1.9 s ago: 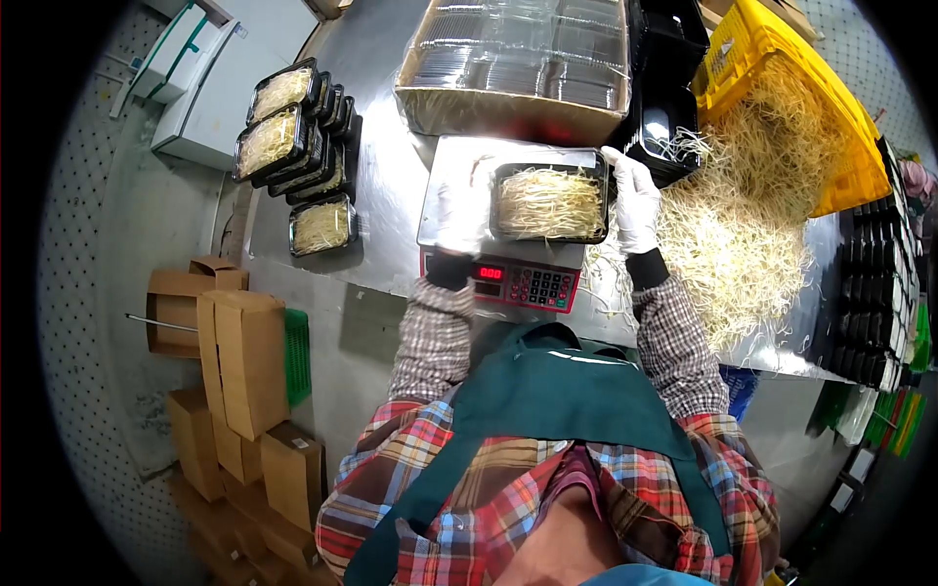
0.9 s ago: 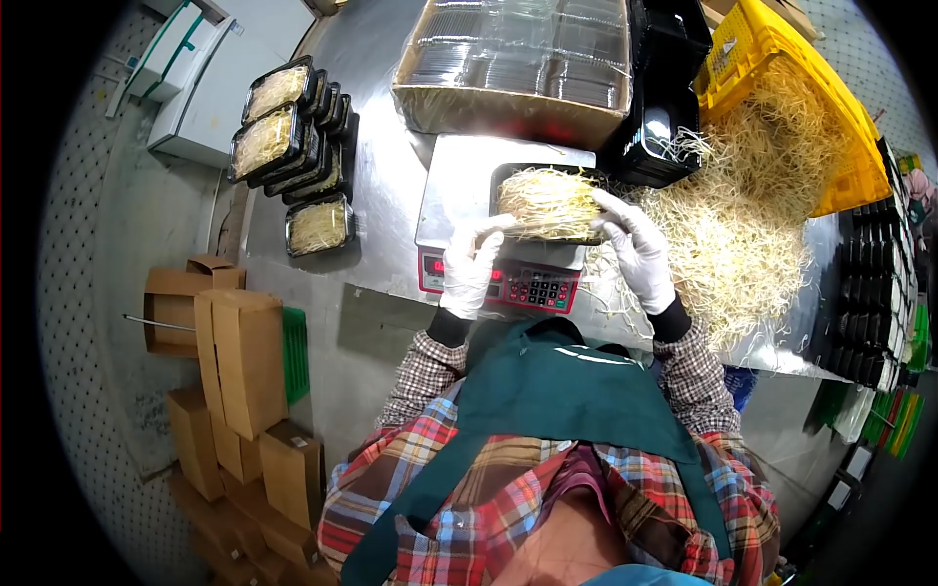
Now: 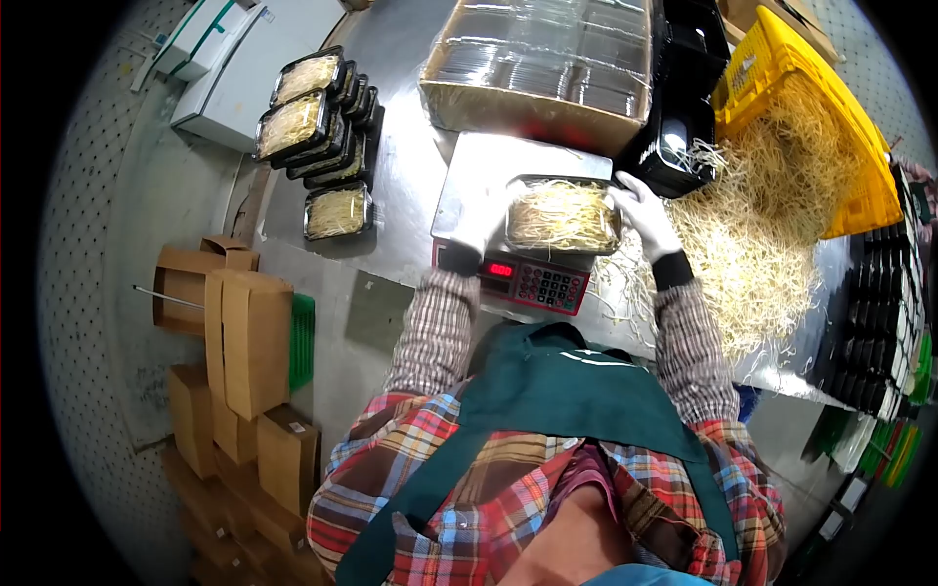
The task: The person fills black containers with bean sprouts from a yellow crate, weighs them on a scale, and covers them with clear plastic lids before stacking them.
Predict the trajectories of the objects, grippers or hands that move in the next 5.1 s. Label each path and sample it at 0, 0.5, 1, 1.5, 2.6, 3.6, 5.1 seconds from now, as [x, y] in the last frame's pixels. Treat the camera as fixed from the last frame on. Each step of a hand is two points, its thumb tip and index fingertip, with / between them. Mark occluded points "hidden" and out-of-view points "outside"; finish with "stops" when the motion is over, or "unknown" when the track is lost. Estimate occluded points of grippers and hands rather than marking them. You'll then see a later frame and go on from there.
black container of bean sprouts: [563, 217] [394, 214] [336, 197] [327, 202] stops
clear plastic lid: [563, 215] [391, 213] [333, 196] [325, 199] stops
handful of bean sprouts: hidden hidden hidden hidden [719, 252] [706, 259] [681, 240]
left hand: [522, 196]/[521, 187] [354, 246]/[336, 235] [331, 195]/[307, 182] [664, 320]/[693, 257] [695, 251]/[699, 233] [677, 261]/[687, 246] [668, 99]/[659, 83]
right hand: [610, 199]/[613, 187] [436, 230]/[443, 225] [465, 238]/[465, 218] [699, 334]/[743, 289] [742, 264]/[735, 231] [737, 263]/[733, 246] [684, 265]/[694, 208]

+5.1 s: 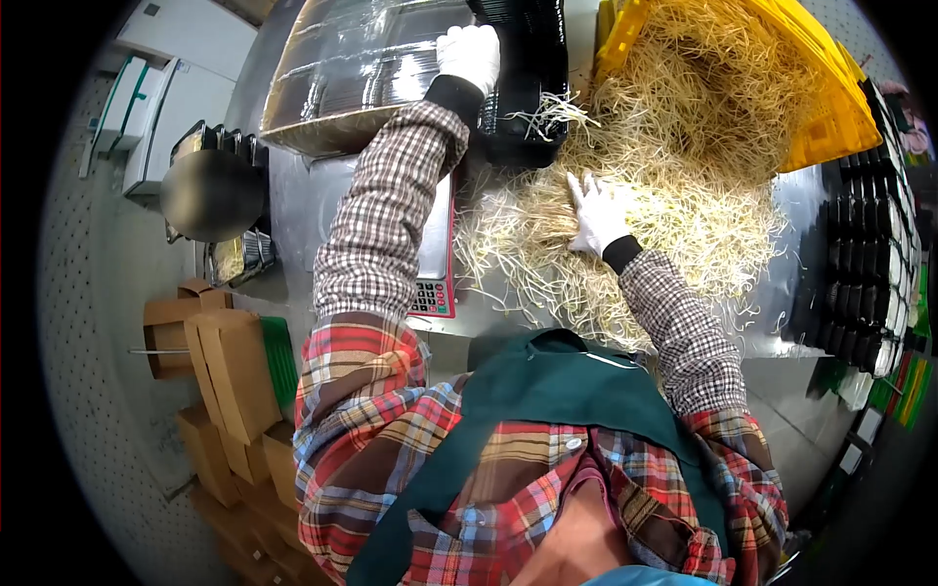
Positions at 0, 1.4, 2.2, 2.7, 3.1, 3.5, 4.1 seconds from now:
black container of bean sprouts: hidden [650, 235] [361, 232] [379, 229] [379, 227] [364, 235] [369, 233]
handful of bean sprouts: [564, 212] [682, 232] [356, 231] [386, 228] [387, 227] [348, 241] [377, 231]
left hand: [497, 57]/[483, 42] [595, 226]/[603, 183] [356, 257]/[335, 205] [373, 242]/[371, 198] [379, 233]/[380, 199] [322, 248]/[339, 191] [382, 253]/[377, 206]
right hand: [576, 240]/[575, 172] [680, 238]/[678, 223] [350, 233]/[325, 210] [418, 245]/[404, 189] [446, 224]/[448, 217] [367, 222]/[362, 204] [422, 241]/[419, 221]

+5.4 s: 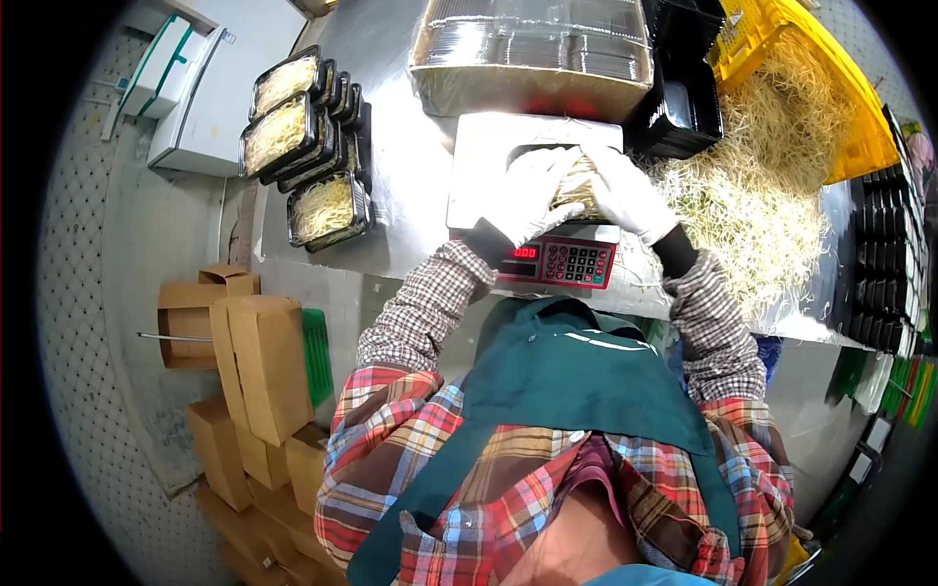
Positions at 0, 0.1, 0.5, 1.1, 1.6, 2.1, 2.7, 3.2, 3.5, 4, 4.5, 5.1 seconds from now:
clear plastic lid: hidden hidden hidden hidden hidden hidden hidden hidden hidden outside [570, 54] [582, 180]
handful of bean sprouts: [573, 183] [567, 180] [593, 183] [591, 184] [574, 180] [573, 195] [595, 182] [569, 190] [573, 185] [579, 176] [579, 176] [584, 185]
left hand: [579, 207]/[573, 157] [578, 209]/[578, 164] [587, 210]/[588, 159] [569, 208]/[570, 156] [560, 188]/[545, 148] [584, 213]/[580, 171] [588, 175]/[586, 138] [568, 170]/[567, 139] [582, 175]/[586, 163] [552, 40]/[552, 27] [561, 62]/[568, 62] [545, 150]/[550, 118]
right hand: [595, 183]/[584, 148] [584, 190]/[584, 160] [615, 216]/[622, 155] [718, 163]/[716, 155] [609, 179]/[598, 152] [544, 142]/[536, 131] [689, 210]/[686, 203] [582, 173]/[579, 154] [578, 172]/[577, 165] [669, 193]/[674, 167] [750, 162]/[717, 138] [636, 159]/[630, 148]

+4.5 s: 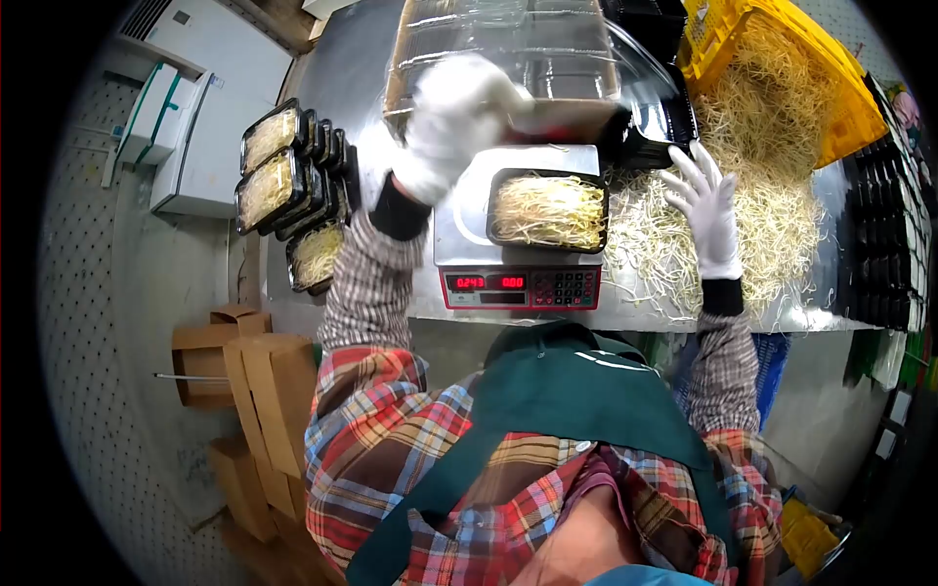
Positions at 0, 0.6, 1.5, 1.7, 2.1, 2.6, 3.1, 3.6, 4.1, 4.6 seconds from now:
black container of bean sprouts: [548, 211] [552, 213] [554, 211] [547, 212] [540, 219] [536, 223] [299, 249] [309, 254] [316, 261] [297, 218]
clear plastic lid: [513, 95] [555, 208] [554, 209] [548, 211] [541, 216] [537, 221] [298, 249] [308, 253] [314, 260] [294, 217]
stack of lidded sprout containers: [274, 192] [274, 192] [274, 192] [274, 192] [274, 192] [274, 192] [274, 192] [274, 192] [299, 193] [294, 151]
stack of lidded sprout containers: [277, 136] [277, 136] [277, 136] [277, 136] [277, 136] [277, 136] [277, 136] [277, 136] [281, 138] [284, 104]
handful of bean sprouts: [548, 209] [556, 213] [559, 211] [547, 211] [539, 219] [533, 223] [297, 250] [309, 253] [312, 260] [292, 217]
left hand: [506, 104]/[510, 105] [513, 185]/[515, 153] [533, 188]/[519, 166] [497, 173]/[500, 168] [487, 199]/[484, 192] [488, 250]/[478, 239] [266, 254]/[248, 242] [297, 243]/[277, 227] [300, 292]/[326, 273] [274, 244]/[298, 232]
right hand: [718, 170]/[686, 147] [608, 180]/[601, 169] [595, 212]/[601, 209] [595, 212]/[600, 209] [592, 217]/[592, 196] [584, 217]/[586, 205] [328, 240]/[333, 223] [345, 241]/[350, 233] [344, 154]/[350, 154] [333, 130]/[336, 133]

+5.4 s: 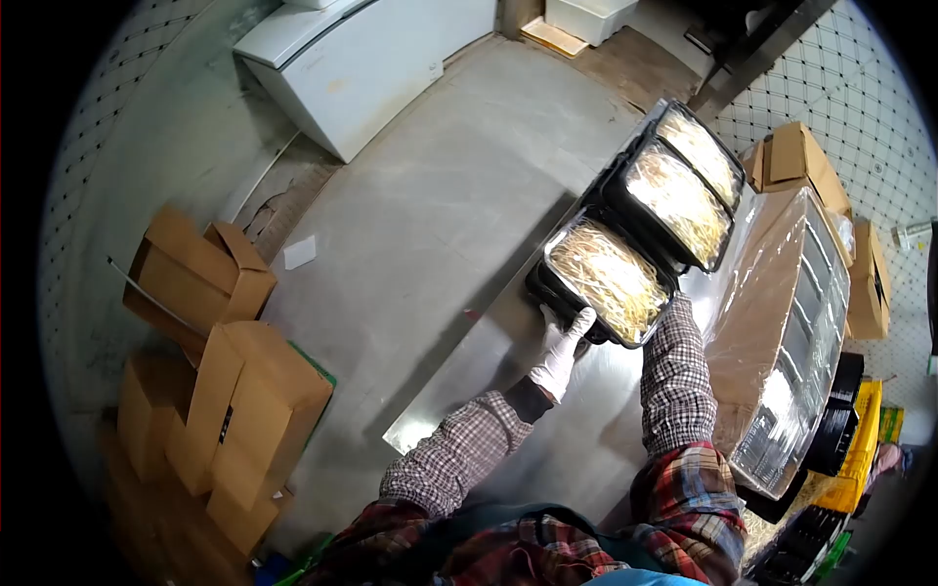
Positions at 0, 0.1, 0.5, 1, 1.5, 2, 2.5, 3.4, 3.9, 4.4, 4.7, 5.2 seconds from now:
black container of bean sprouts: [604, 278] [605, 277] [623, 283] stops
clear plastic lid: [605, 277] [607, 275] [631, 283] stops
handful of bean sprouts: [605, 278] [606, 277] [637, 289] stops
large bunch of bean sprouts: hidden hidden hidden hidden hidden hidden hidden [833, 448] [808, 520] [765, 534] [769, 519] [766, 540]
left hand: [591, 312]/[570, 292] [592, 309]/[569, 291] [629, 305]/[643, 252] [605, 491]/[616, 459] [707, 580]/[733, 558] [732, 547]/[746, 521] [793, 518]/[817, 503] [838, 438]/[845, 429] [803, 528]/[821, 507] [732, 563]/[756, 544] [761, 524]/[779, 496] [748, 544]/[761, 521]
right hand: [690, 257]/[676, 255] [691, 255]/[676, 253] [646, 378]/[635, 374] [676, 566]/[695, 559] outside outside [781, 549]/[801, 544] [837, 458]/[853, 453] [810, 531]/[830, 512] [739, 569]/[758, 545] [767, 523]/[787, 499] [762, 548]/[779, 525]

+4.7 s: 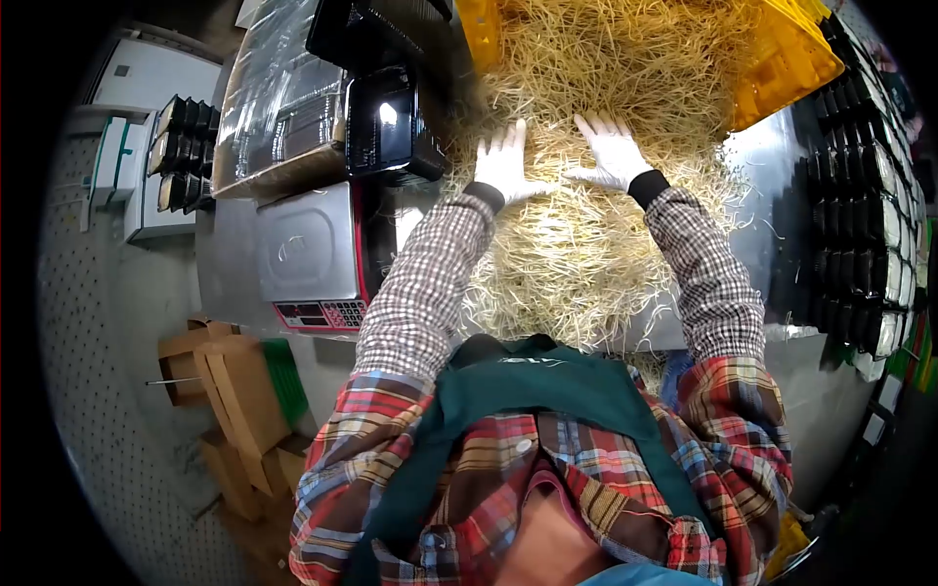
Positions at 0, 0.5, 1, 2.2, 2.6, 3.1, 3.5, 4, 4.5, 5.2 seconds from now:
black plastic container: hidden hidden hidden hidden hidden hidden hidden [369, 46] [362, 118] [551, 178]
large bunch of bean sprouts: [560, 173] [562, 209] [549, 230] [541, 208] [569, 201] [502, 198] [455, 203] [455, 203] [475, 190] [534, 259]
left hand: [549, 190]/[522, 127] [533, 240]/[538, 185] [524, 269]/[520, 194] [521, 236]/[516, 171] [525, 219]/[529, 195] [499, 263]/[485, 212] [402, 182]/[393, 183] [358, 84]/[342, 76] [289, 110]/[288, 105] [524, 200]/[503, 148]
right hand: [567, 183]/[578, 120] [596, 234]/[575, 167] [586, 269]/[569, 189] [579, 236]/[558, 160] [632, 186]/[625, 173] [536, 195]/[527, 139] [507, 245]/[490, 162] [515, 209]/[504, 140] [527, 194]/[520, 145] [568, 193]/[568, 180]

